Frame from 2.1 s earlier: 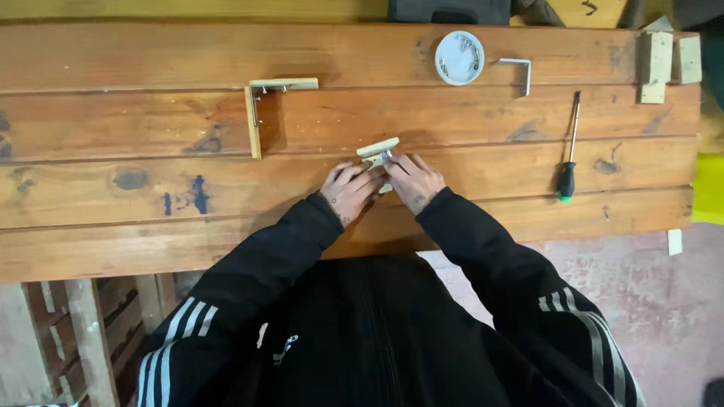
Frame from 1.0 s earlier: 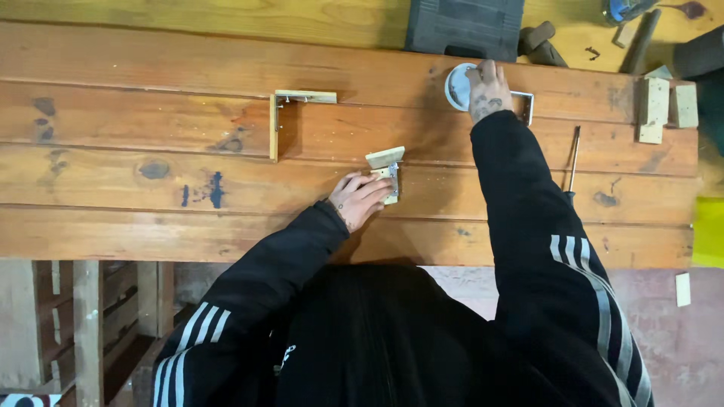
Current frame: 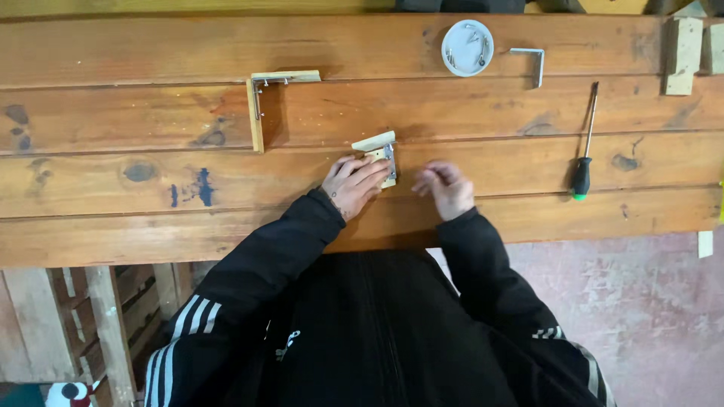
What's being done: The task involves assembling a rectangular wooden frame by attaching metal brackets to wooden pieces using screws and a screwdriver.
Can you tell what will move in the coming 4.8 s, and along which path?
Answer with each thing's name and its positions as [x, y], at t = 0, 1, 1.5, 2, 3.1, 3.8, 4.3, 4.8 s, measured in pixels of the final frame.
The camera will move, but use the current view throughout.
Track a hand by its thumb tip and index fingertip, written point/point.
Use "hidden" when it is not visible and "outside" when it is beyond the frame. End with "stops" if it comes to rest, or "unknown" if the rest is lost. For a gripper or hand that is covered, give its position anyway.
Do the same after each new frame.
black and green screwdriver: [586, 153] [586, 153] [586, 153] [586, 153] [607, 165] [459, 165] [457, 173] [439, 177]
small metal screw: [452, 76] [393, 171] [393, 171] [394, 174] [390, 172] hidden hidden hidden
left hand: [385, 189]/[389, 169] [383, 180]/[389, 171] [391, 179]/[392, 170] stops
right hand: [429, 168]/[430, 165] [392, 174]/[394, 176] [400, 182]/[393, 180] [404, 188]/[392, 179] [669, 167]/[683, 142] [478, 149]/[495, 127] [471, 164]/[482, 149] [442, 170]/[450, 161]

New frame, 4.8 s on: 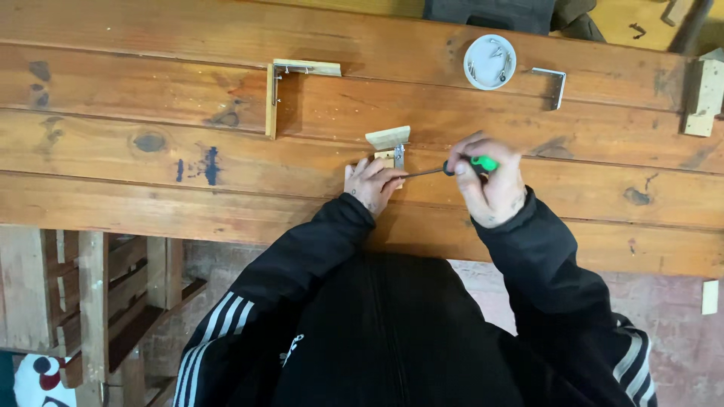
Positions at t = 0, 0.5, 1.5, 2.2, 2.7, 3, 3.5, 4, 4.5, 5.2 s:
black and green screwdriver: [450, 168] [431, 177] hidden [414, 171] [422, 180] [415, 180] [416, 177] [415, 178] [418, 180] [427, 178]
left hand: [404, 178]/[402, 173] [406, 177]/[399, 172] [394, 177]/[388, 180] [403, 180]/[396, 178] [406, 178]/[400, 176] stops
right hand: [455, 158]/[464, 148] [425, 186]/[428, 168] [426, 191]/[422, 181] [403, 170]/[416, 161] [414, 188]/[436, 175] [444, 195]/[430, 186] [412, 195]/[405, 181] [444, 179]/[422, 176] [446, 191]/[433, 180] [451, 181]/[442, 171]

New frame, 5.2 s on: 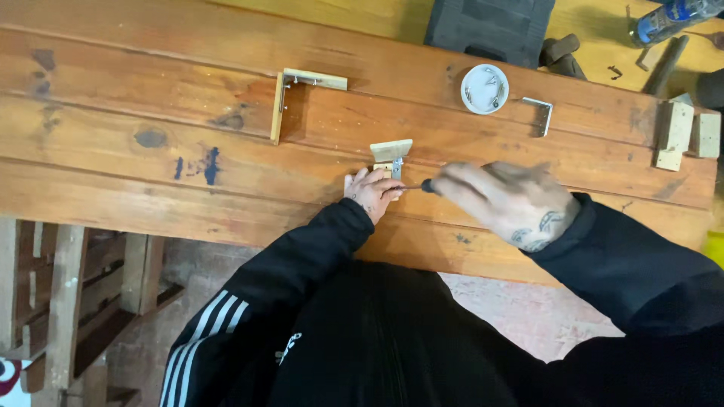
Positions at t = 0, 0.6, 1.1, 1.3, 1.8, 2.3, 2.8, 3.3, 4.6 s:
black and green screwdriver: [429, 185] [427, 186] [431, 188] [445, 187] [496, 162] [466, 152] [459, 154] [461, 154] [453, 149]
left hand: [401, 191]/[397, 187] [402, 191]/[397, 188] [401, 191]/[399, 184] [399, 195]/[395, 181] [383, 185]/[402, 170] stops
right hand: [451, 190]/[443, 180] [442, 187]/[436, 178] [450, 202]/[438, 179] [464, 195]/[457, 170] [526, 160]/[525, 135] [494, 153]/[489, 132] [486, 153]/[480, 131] [484, 152]/[479, 140] [472, 148]/[466, 122]

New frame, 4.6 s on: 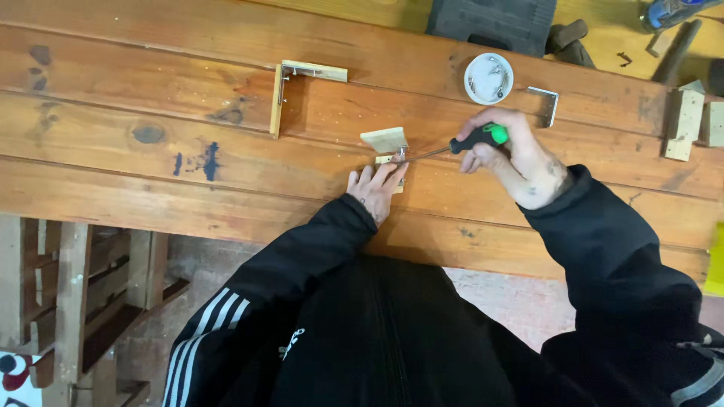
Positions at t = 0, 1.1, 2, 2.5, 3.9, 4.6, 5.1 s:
black and green screwdriver: [457, 146] [431, 139] [442, 141] [440, 136] [441, 137] [560, 176] [525, 177]
left hand: [388, 183]/[408, 163] [390, 186]/[406, 162] [391, 184]/[407, 162] [391, 181]/[408, 160] [391, 181]/[408, 160] [408, 191]/[387, 178] [407, 191]/[385, 173]
right hand: [477, 145]/[471, 118] [432, 146]/[448, 113] [451, 147]/[459, 118] [465, 134]/[462, 114] [451, 147]/[466, 115] [570, 176]/[585, 165] [429, 133]/[440, 106]

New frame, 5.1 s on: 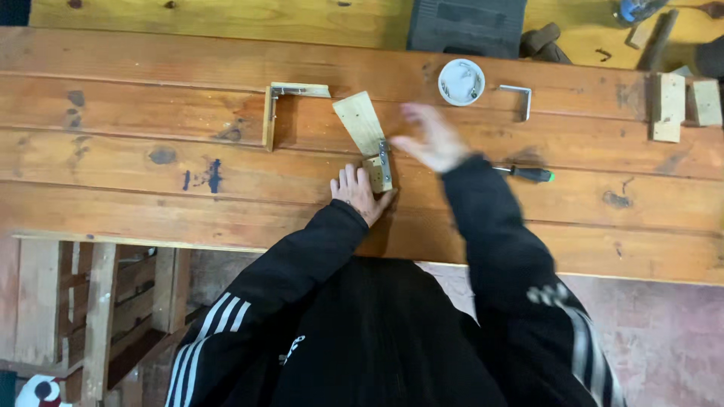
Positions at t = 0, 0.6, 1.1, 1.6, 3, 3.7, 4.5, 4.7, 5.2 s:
L-shaped wooden assembly with bracket: [371, 147] [385, 179] [362, 184] [296, 208] [282, 196] [290, 197] stops
left hand: [393, 195]/[369, 179] [341, 200]/[335, 190] [316, 196]/[311, 196] [282, 209]/[278, 203] [258, 184]/[254, 184] [249, 192]/[244, 186] [406, 299]/[405, 287] [435, 286]/[432, 276] [516, 263]/[516, 260]
right hand: [406, 138]/[414, 113] [390, 169]/[405, 144] [373, 191]/[369, 175] [310, 211]/[316, 202] [306, 214]/[313, 203] [326, 218]/[329, 196] [501, 235]/[511, 227] [548, 213]/[557, 205] [640, 111]/[665, 107]

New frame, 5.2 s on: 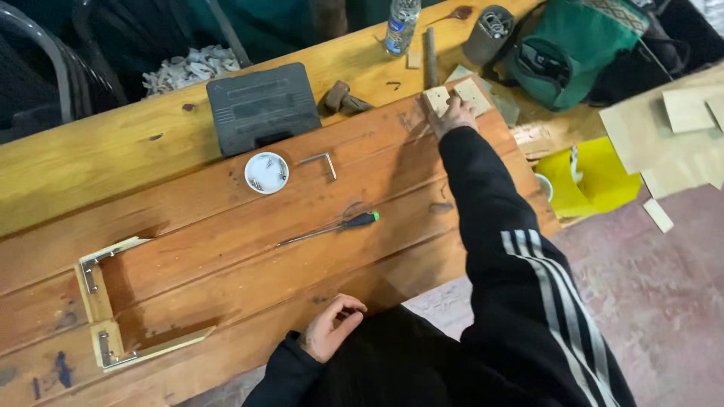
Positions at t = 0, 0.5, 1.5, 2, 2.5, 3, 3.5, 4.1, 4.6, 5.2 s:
long wooden piece with holes: [439, 106] [374, 163] [238, 232] [281, 241] [276, 270] [280, 253] [271, 285] [241, 308] [233, 305] [241, 300]
short wooden piece with holes: [437, 99] [369, 149] [389, 187] [393, 192] stops
metal L bracket: [326, 156] [326, 156] [326, 156] [326, 156] [326, 156] [326, 156] [326, 156] [315, 152] [315, 153] [251, 266]
metal L bracket: [327, 158] [327, 158] [327, 158] [327, 158] [327, 158] [327, 158] [327, 158] [325, 163] [324, 167] [304, 158]
left hand: [361, 313]/[363, 308] [348, 247]/[325, 221] [277, 256]/[254, 228] [296, 268]/[279, 252] [303, 294]/[302, 278] [286, 284]/[289, 272] [269, 265]/[260, 260] [280, 303]/[270, 285] stops
right hand: [432, 117]/[448, 106] [380, 175]/[385, 159] [391, 201]/[406, 189] [369, 209]/[369, 199] [308, 229]/[304, 226] [314, 241]/[316, 225] [325, 299]/[338, 303] [327, 153]/[327, 145] [332, 146]/[335, 144] [267, 251]/[266, 247]

